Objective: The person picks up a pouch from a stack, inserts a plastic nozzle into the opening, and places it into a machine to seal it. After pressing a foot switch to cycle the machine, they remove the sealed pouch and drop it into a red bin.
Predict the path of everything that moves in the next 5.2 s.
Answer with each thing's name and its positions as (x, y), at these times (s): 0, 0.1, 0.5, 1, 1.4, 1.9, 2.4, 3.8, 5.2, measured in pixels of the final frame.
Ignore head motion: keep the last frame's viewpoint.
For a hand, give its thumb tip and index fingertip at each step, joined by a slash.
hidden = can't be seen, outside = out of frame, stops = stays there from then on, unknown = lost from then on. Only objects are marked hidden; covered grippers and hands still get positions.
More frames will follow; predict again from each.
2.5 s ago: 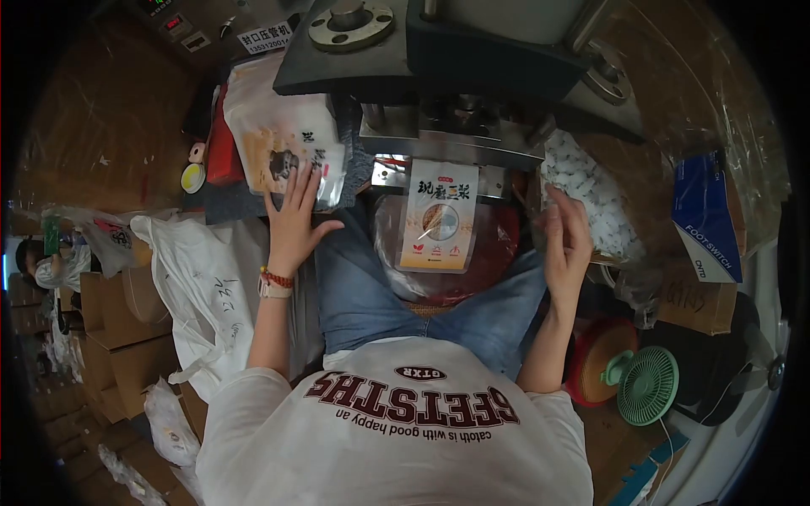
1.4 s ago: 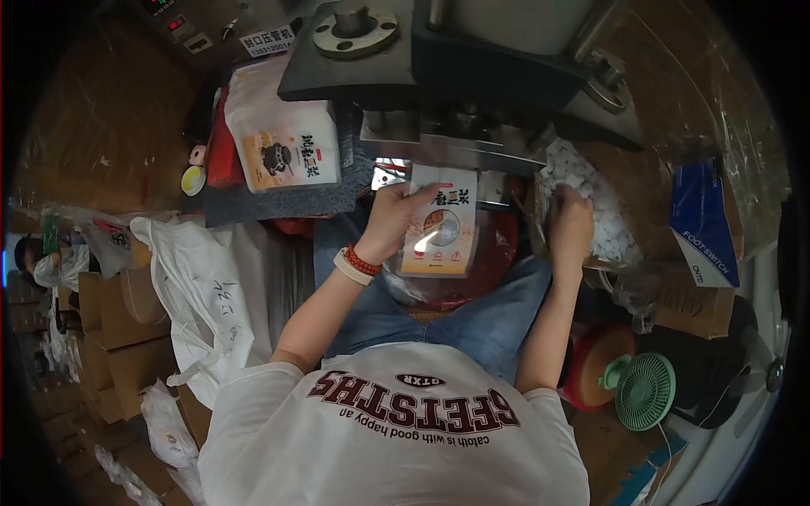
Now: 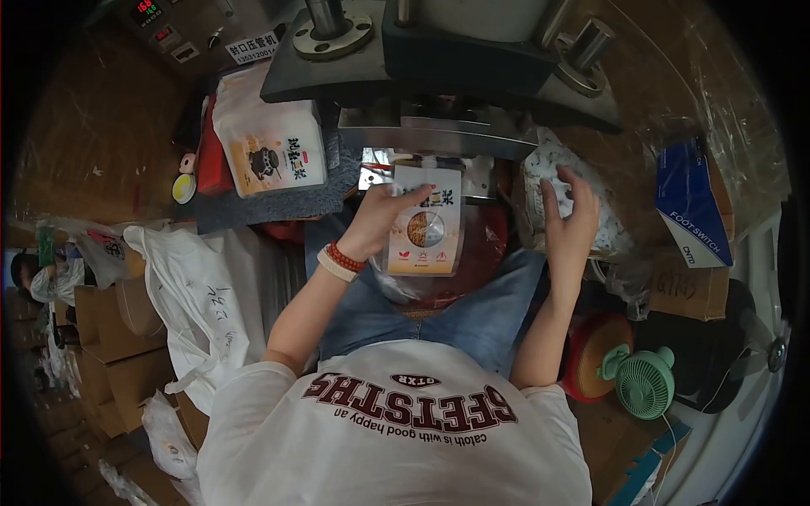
printed pouch: (275, 161) (275, 161) (275, 160) (349, 222) (422, 238) (426, 219) (426, 219) hidden hidden
printed pouch: hidden hidden hidden (274, 160) (274, 160) (274, 160) (329, 215) (427, 215) hidden
printed pouch: hidden hidden hidden hidden hidden hidden (273, 164) (295, 207) (429, 216)
printed pouch: hidden hidden hidden hidden hidden hidden hidden (275, 156) (289, 198)
white plastic nozzle: hidden hidden hidden (397, 242) (429, 174) hidden hidden hidden hidden
left hand: (426, 191)/(431, 190) (427, 185)/(433, 185) (330, 195)/(293, 152) (348, 250)/(368, 225) (423, 213)/(426, 219) (350, 176)/(316, 139) (337, 232)/(351, 210) (295, 233)/(312, 205) (305, 229)/(307, 191)
right hand: (539, 190)/(556, 169) (550, 187)/(560, 173) (541, 194)/(544, 181) (416, 254)/(408, 232) (515, 203)/(525, 182) (541, 209)/(547, 193) (427, 244)/(428, 212) (505, 211)/(517, 181) (538, 188)/(548, 175)

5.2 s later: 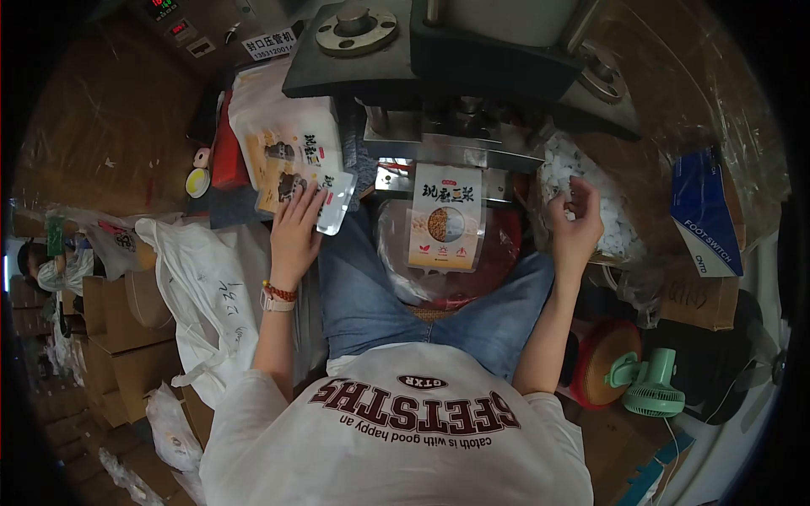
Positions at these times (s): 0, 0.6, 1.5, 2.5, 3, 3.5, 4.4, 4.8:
printed pouch: (305, 195) (408, 247) (447, 221) hidden hidden hidden hidden hidden
printed pouch: (291, 149) (291, 149) (314, 199) (448, 220) (444, 218) hidden hidden hidden
printed pouch: hidden hidden (292, 152) (292, 152) (308, 201) (380, 246) (443, 212) (443, 212)
printed pouch: hidden hidden hidden hidden (291, 154) (291, 154) (302, 183) (354, 219)
white plastic nozzle: (570, 210) (431, 240) hidden hidden hidden hidden hidden hidden
white plastic nozzle: hidden hidden hidden hidden (528, 192) (421, 242) (440, 191) (448, 169)
left hand: (320, 227)/(323, 189) (400, 254)/(414, 238) (319, 232)/(324, 198) (441, 184)/(448, 192) (310, 233)/(325, 203) (389, 256)/(401, 241) (324, 221)/(321, 183) (353, 241)/(372, 217)
right hand: (555, 193)/(565, 180) (453, 249)/(440, 220) (508, 221)/(505, 195) (551, 193)/(559, 181) (539, 202)/(538, 188) (444, 251)/(431, 230) (560, 197)/(561, 185) (419, 236)/(419, 219)

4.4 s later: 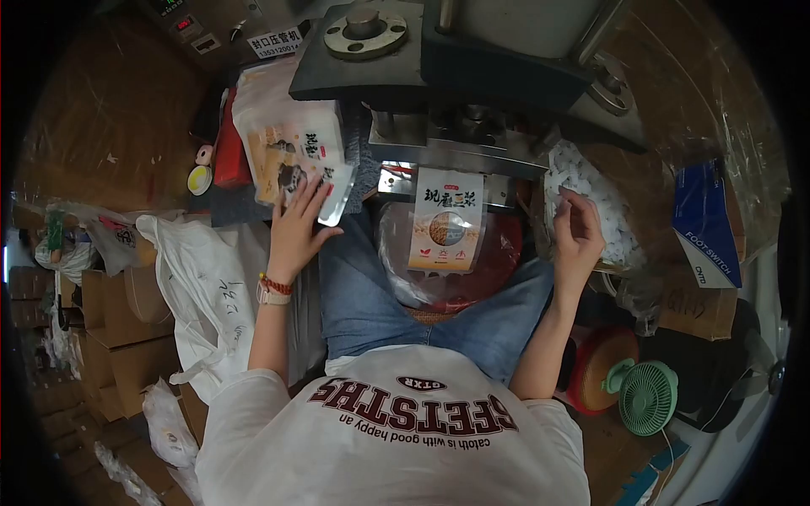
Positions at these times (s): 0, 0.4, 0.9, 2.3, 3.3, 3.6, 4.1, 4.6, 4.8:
printed pouch: (305, 183) (358, 222) (447, 247) hidden hidden hidden hidden hidden hidden
printed pouch: (294, 144) (294, 144) (294, 144) (444, 251) (440, 260) (440, 260) hidden hidden hidden
printed pouch: hidden hidden hidden (294, 152) (316, 199) (324, 197) (375, 217) (443, 242) (444, 226)
white plastic nozzle: (444, 196) (453, 174) hidden hidden hidden hidden hidden hidden hidden
white plastic nozzle: hidden (422, 232) (456, 184) hidden hidden hidden hidden hidden hidden
white plastic nozzle: hidden hidden hidden hidden hidden hidden (467, 247) (457, 181) (454, 166)
left hand: (326, 222)/(324, 184) (355, 243)/(375, 220) (447, 218)/(451, 224) (444, 228)/(447, 230) (329, 225)/(337, 200) (334, 225)/(342, 199) (384, 255)/(403, 233) (445, 218)/(450, 225) (442, 188)/(450, 193)
right hand: (563, 204)/(564, 193) (422, 241)/(423, 224) (545, 208)/(556, 191) (501, 210)/(519, 185) (554, 201)/(559, 185) (558, 202)/(561, 192) (486, 260)/(488, 249) (536, 249)/(546, 228) (503, 308)/(495, 298)

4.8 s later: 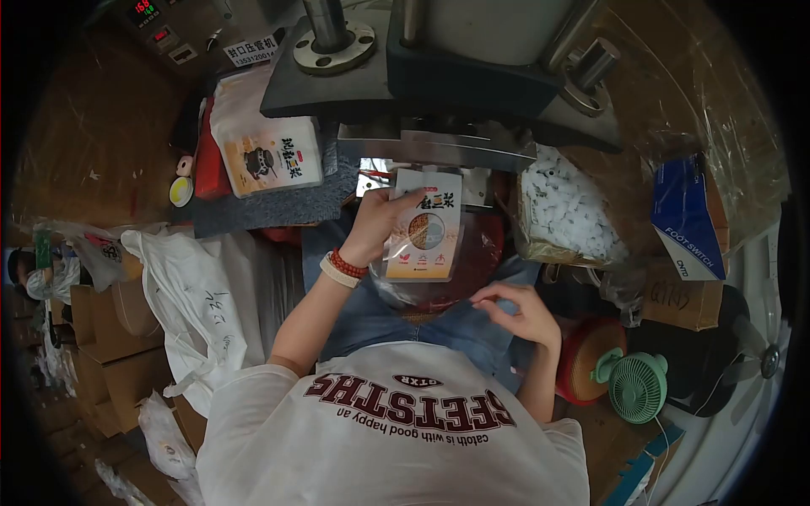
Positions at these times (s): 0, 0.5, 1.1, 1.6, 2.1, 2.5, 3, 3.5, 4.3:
printed pouch: (271, 161) (271, 161) (271, 161) (279, 173) (295, 210) (317, 235) (372, 267) (423, 228) (424, 213)
printed pouch: hidden hidden hidden hidden (276, 170) (276, 170) (276, 170) (276, 170) (353, 251)
white plastic nozzle: hidden hidden hidden hidden hidden (465, 266) (411, 269) (417, 236) (428, 179)
left hand: (419, 192)/(427, 196) (340, 212)/(330, 215) (284, 230)/(277, 225) (306, 144)/(263, 110) (322, 235)/(316, 208) (320, 256)/(326, 232) (360, 283)/(380, 264) (419, 198)/(427, 202) (353, 271)/(371, 252)
right hand: (485, 307)/(476, 297) (486, 209)/(491, 201) (493, 218)/(496, 208) (574, 222)/(577, 209) (551, 197)/(556, 177) (472, 266)/(465, 248) (423, 289)/(417, 262) (527, 194)/(534, 183) (407, 274)/(400, 267)

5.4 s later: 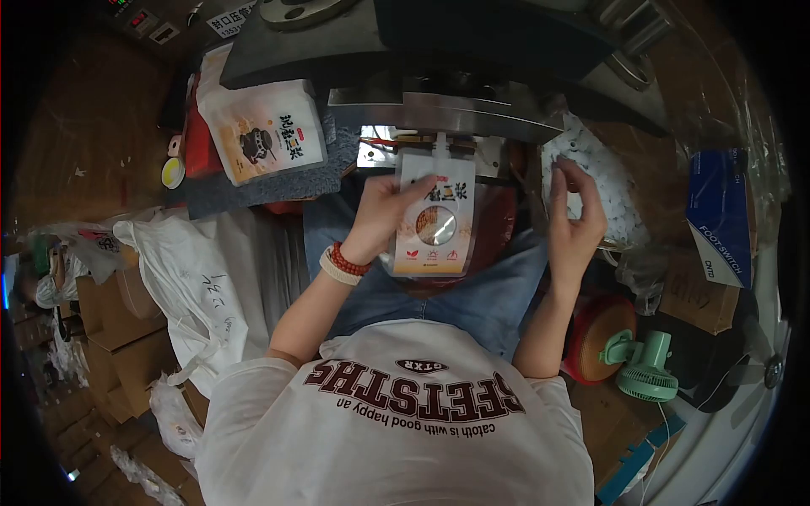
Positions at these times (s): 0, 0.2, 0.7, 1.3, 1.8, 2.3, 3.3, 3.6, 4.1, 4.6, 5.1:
printed pouch: (434, 215) (433, 200) (432, 198) hidden hidden hidden hidden hidden hidden hidden hidden
printed pouch: (268, 142) (268, 142) (298, 182) (410, 236) (428, 199) (425, 205) hidden hidden hidden hidden hidden
printed pouch: hidden hidden (267, 139) (267, 139) (267, 139) (317, 200) (432, 197) (432, 197) hidden hidden hidden
printed pouch: hidden hidden hidden hidden hidden (265, 140) (265, 140) (298, 179) (386, 255) (434, 201) (431, 198)
printed pouch: hidden hidden hidden hidden hidden hidden hidden (265, 138) (265, 138) (265, 138) (298, 186)
white plastic nozzle: hidden hidden (487, 211) (437, 203) hidden hidden hidden hidden hidden hidden hidden
white plastic nozzle: hidden hidden hidden hidden hidden hidden (573, 187) (516, 202) (433, 241) hidden hidden
left hand: (431, 181)/(437, 187) (429, 158)/(435, 166) (312, 215)/(311, 183) (403, 240)/(404, 230) (414, 170)/(416, 169) (320, 222)/(334, 199) (383, 161)/(369, 145) (311, 214)/(312, 181) (382, 251)/(398, 236) (421, 168)/(426, 176) (301, 216)/(314, 190)
right hand: (554, 178)/(560, 165) (552, 177)/(557, 164) (480, 224)/(483, 194) (448, 232)/(440, 204) (549, 168)/(553, 157) (441, 224)/(449, 195) (557, 173)/(566, 158) (515, 212)/(533, 189) (433, 259)/(432, 221) (549, 177)/(556, 165) (512, 197)/(519, 171)

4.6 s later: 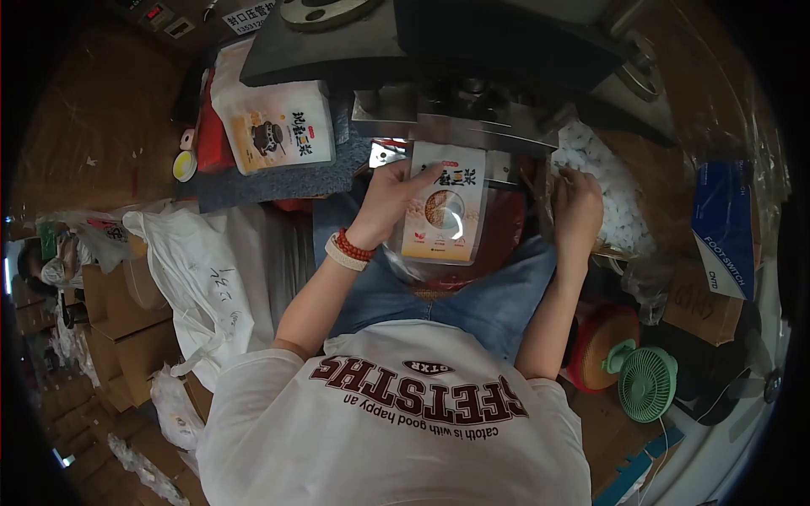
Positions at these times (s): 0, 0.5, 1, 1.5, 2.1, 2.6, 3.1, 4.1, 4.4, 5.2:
printed pouch: (278, 135) (310, 184) (431, 237) (444, 198) (446, 180) hidden hidden hidden hidden hidden
printed pouch: hidden (277, 135) (277, 135) (277, 135) (355, 207) (439, 213) (443, 201) hidden hidden hidden
printed pouch: hidden hidden hidden hidden (275, 136) (275, 136) (275, 136) (441, 199) (445, 192) hidden
printed pouch: hidden hidden hidden hidden hidden hidden hidden (276, 133) (276, 133) (382, 234)
white plastic nozzle: hidden (516, 199) (455, 191) hidden hidden hidden hidden hidden hidden hidden
white plastic nozzle: hidden hidden hidden hidden (404, 225) (449, 147) hidden hidden hidden hidden
left hand: (433, 170)/(437, 179) (312, 214)/(325, 188) (431, 229)/(433, 219) (424, 170)/(426, 167) (356, 229)/(374, 209) (440, 172)/(445, 175) (332, 165)/(296, 129) (438, 164)/(443, 169) (372, 150)/(348, 122) (387, 243)/(410, 225)
right hand: (559, 184)/(565, 172) (521, 203)/(528, 176) (465, 217)/(465, 191) (554, 173)/(558, 157) (409, 238)/(416, 218) (573, 180)/(584, 165) (580, 180)/(588, 167) (565, 181)/(573, 169) (554, 181)/(557, 161) (435, 254)/(439, 236)

